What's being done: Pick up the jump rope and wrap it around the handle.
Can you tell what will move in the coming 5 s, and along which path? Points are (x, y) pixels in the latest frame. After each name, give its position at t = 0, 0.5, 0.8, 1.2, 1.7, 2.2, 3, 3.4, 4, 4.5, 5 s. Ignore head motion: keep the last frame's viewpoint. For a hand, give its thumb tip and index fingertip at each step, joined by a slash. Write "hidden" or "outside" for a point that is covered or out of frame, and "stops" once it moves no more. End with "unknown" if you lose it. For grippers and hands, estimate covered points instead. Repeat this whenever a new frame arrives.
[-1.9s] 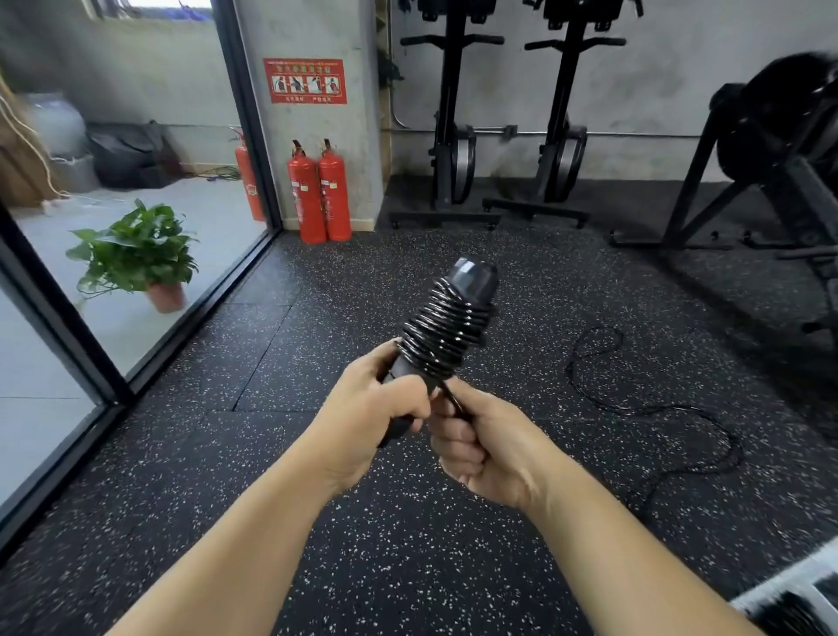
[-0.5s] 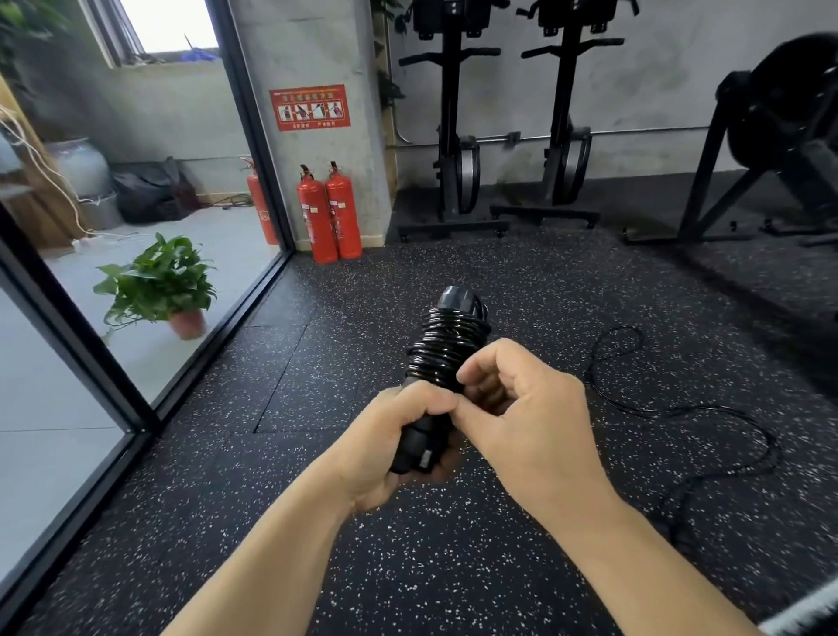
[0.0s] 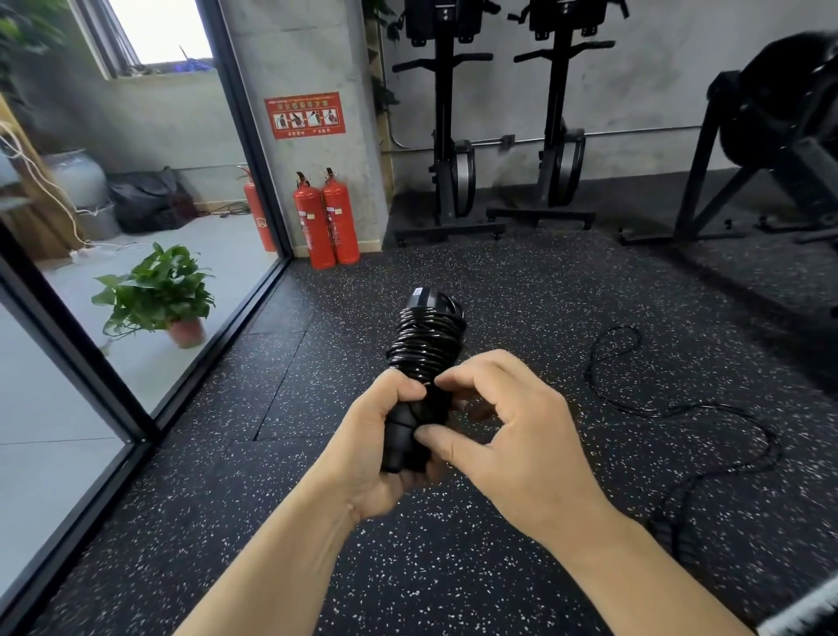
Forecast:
black jump rope with foam handles: (422, 367) (413, 364) (405, 365) (406, 375) (414, 375) (416, 376) (426, 376) (430, 385) (408, 389) (416, 381) (422, 379)
left hand: (430, 395)/(464, 407) (429, 389)/(449, 412) (424, 389)/(449, 409) (424, 404)/(448, 420) (428, 409)/(453, 424) (423, 397)/(444, 416) (432, 412)/(454, 425) (439, 425)/(440, 421) (418, 413)/(434, 432) (415, 381)/(442, 413) (425, 399)/(445, 415)
right hand: (421, 427)/(431, 385) (418, 406)/(423, 379) (411, 410)/(420, 377) (402, 421)/(418, 395) (410, 427)/(421, 396) (413, 424)/(424, 395) (436, 412)/(437, 399) (444, 410)/(457, 414) (404, 431)/(425, 425) (407, 431)/(423, 417) (425, 423)/(433, 418)

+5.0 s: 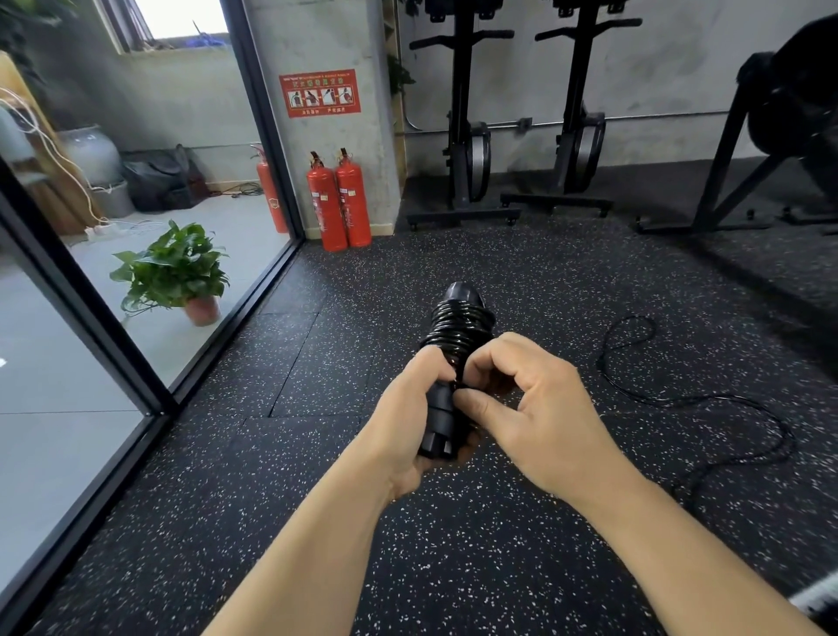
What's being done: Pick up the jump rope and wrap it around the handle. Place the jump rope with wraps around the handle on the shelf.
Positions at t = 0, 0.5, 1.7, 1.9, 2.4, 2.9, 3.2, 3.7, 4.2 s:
black jump rope with foam handles: (454, 354) (449, 360) (464, 397) (468, 396) (472, 388) (476, 355) (550, 372) (774, 482) outside
left hand: (456, 374)/(475, 390) (445, 383)/(462, 402) (469, 399)/(479, 435) (472, 391)/(487, 430) (473, 373)/(489, 414) (470, 360)/(451, 351) (568, 394)/(521, 335) (772, 449)/(761, 450) outside
right hand: (457, 397)/(466, 392) (465, 383)/(448, 379) (474, 411)/(487, 411) (485, 416)/(501, 405) (489, 376)/(501, 377) (509, 348)/(500, 371) (547, 357)/(546, 378) (798, 454)/(778, 460) outside

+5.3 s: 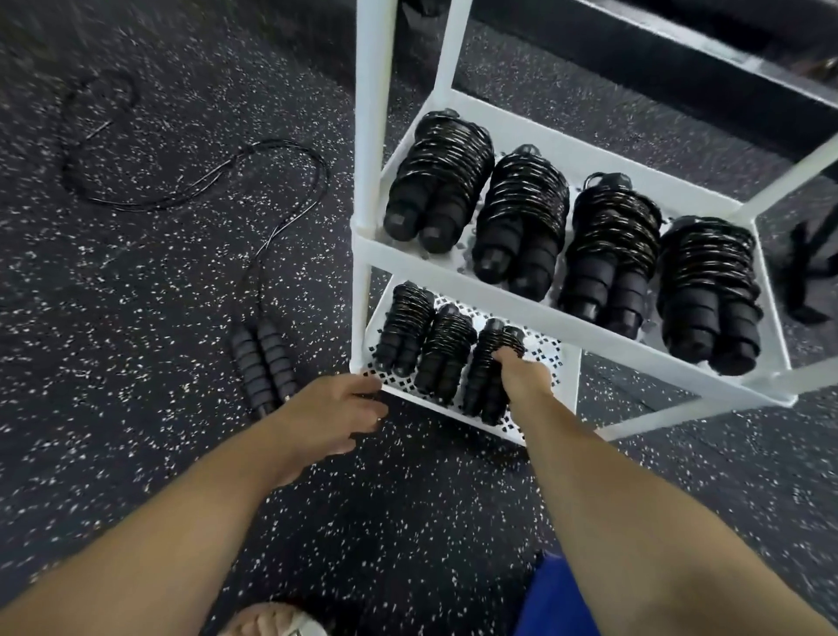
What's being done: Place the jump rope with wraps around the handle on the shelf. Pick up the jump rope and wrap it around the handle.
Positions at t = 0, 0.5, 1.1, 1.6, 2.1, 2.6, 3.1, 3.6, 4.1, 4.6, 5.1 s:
black jump rope with foam handles: (263, 367) (263, 367) (263, 367) (258, 349) outside hidden hidden hidden hidden hidden hidden
left hand: (374, 420)/(380, 385) (362, 410)/(368, 379) (141, 418)/(147, 376) (66, 436)/(76, 409) outside unknown
right hand: (498, 351)/(503, 370) (503, 350)/(512, 359) (256, 376)/(284, 366) (238, 385)/(292, 355) outside unknown

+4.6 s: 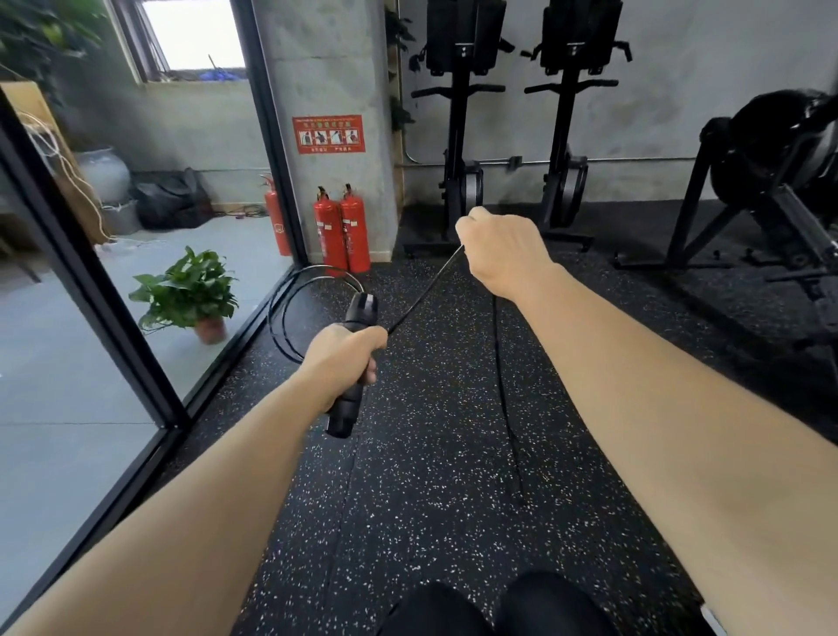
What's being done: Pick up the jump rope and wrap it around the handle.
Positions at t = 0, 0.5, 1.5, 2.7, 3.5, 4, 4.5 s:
black jump rope with foam handles: (351, 365) (361, 386) (402, 383) (401, 369) (452, 404) (390, 383) (393, 402)
left hand: (381, 344)/(377, 351) (397, 382)/(389, 384) (423, 404)/(403, 381) (410, 381)/(394, 350) (450, 418)/(444, 383) (410, 396)/(382, 366) (433, 412)/(416, 391)
right hand: (484, 234)/(474, 241) (531, 324)/(518, 318) (465, 361)/(460, 395) (476, 321)/(499, 358) (420, 301)/(451, 345) (427, 385)/(428, 401) (422, 367)/(422, 385)

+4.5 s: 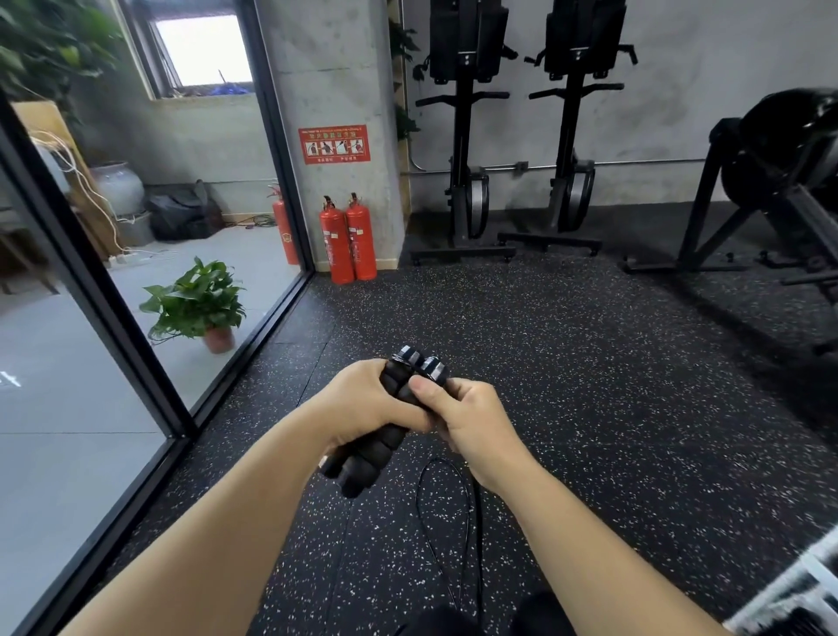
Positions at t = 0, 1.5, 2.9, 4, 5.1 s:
black jump rope with foam handles: (386, 417) (443, 420) (415, 385) (450, 391) (448, 416)
left hand: (428, 428)/(411, 405) (432, 468)/(437, 424) (423, 400)/(391, 378) (461, 428)/(436, 403) (453, 432)/(435, 413)
right hand: (416, 382)/(415, 400) (436, 374)/(457, 389) (442, 368)/(482, 409) (479, 408)/(479, 423) (458, 407)/(493, 434)

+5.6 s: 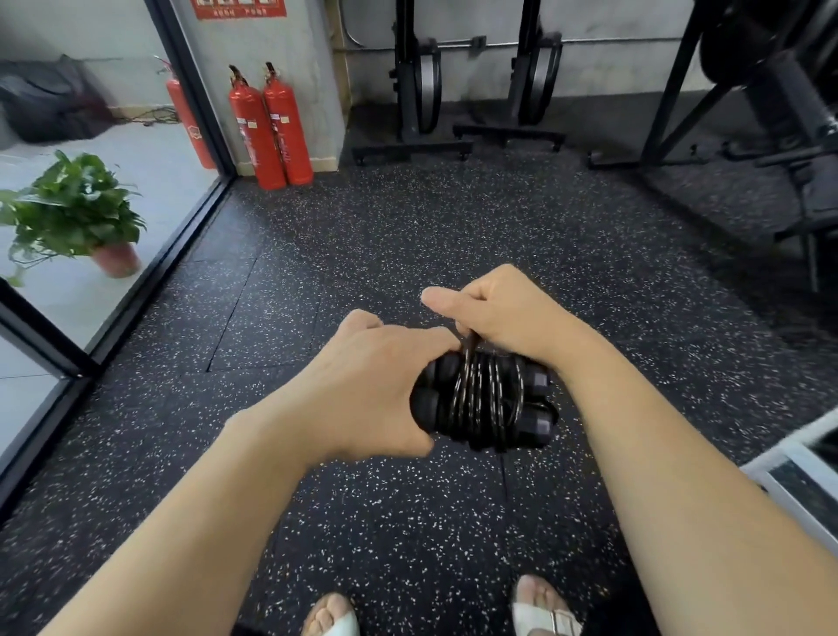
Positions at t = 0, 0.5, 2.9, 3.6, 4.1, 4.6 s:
black jump rope with foam handles: (465, 397) (414, 318) (427, 299) (398, 326) (498, 416) (449, 315)
left hand: (427, 426)/(427, 386) (413, 364)/(390, 333) (427, 355)/(407, 335) (402, 355)/(380, 355) (447, 447)/(445, 404) (453, 380)/(412, 354)
right hand: (420, 294)/(473, 336) (429, 347)/(429, 358) (466, 322)/(473, 355) (408, 300)/(464, 335) (442, 321)/(505, 355) (461, 353)/(476, 374)

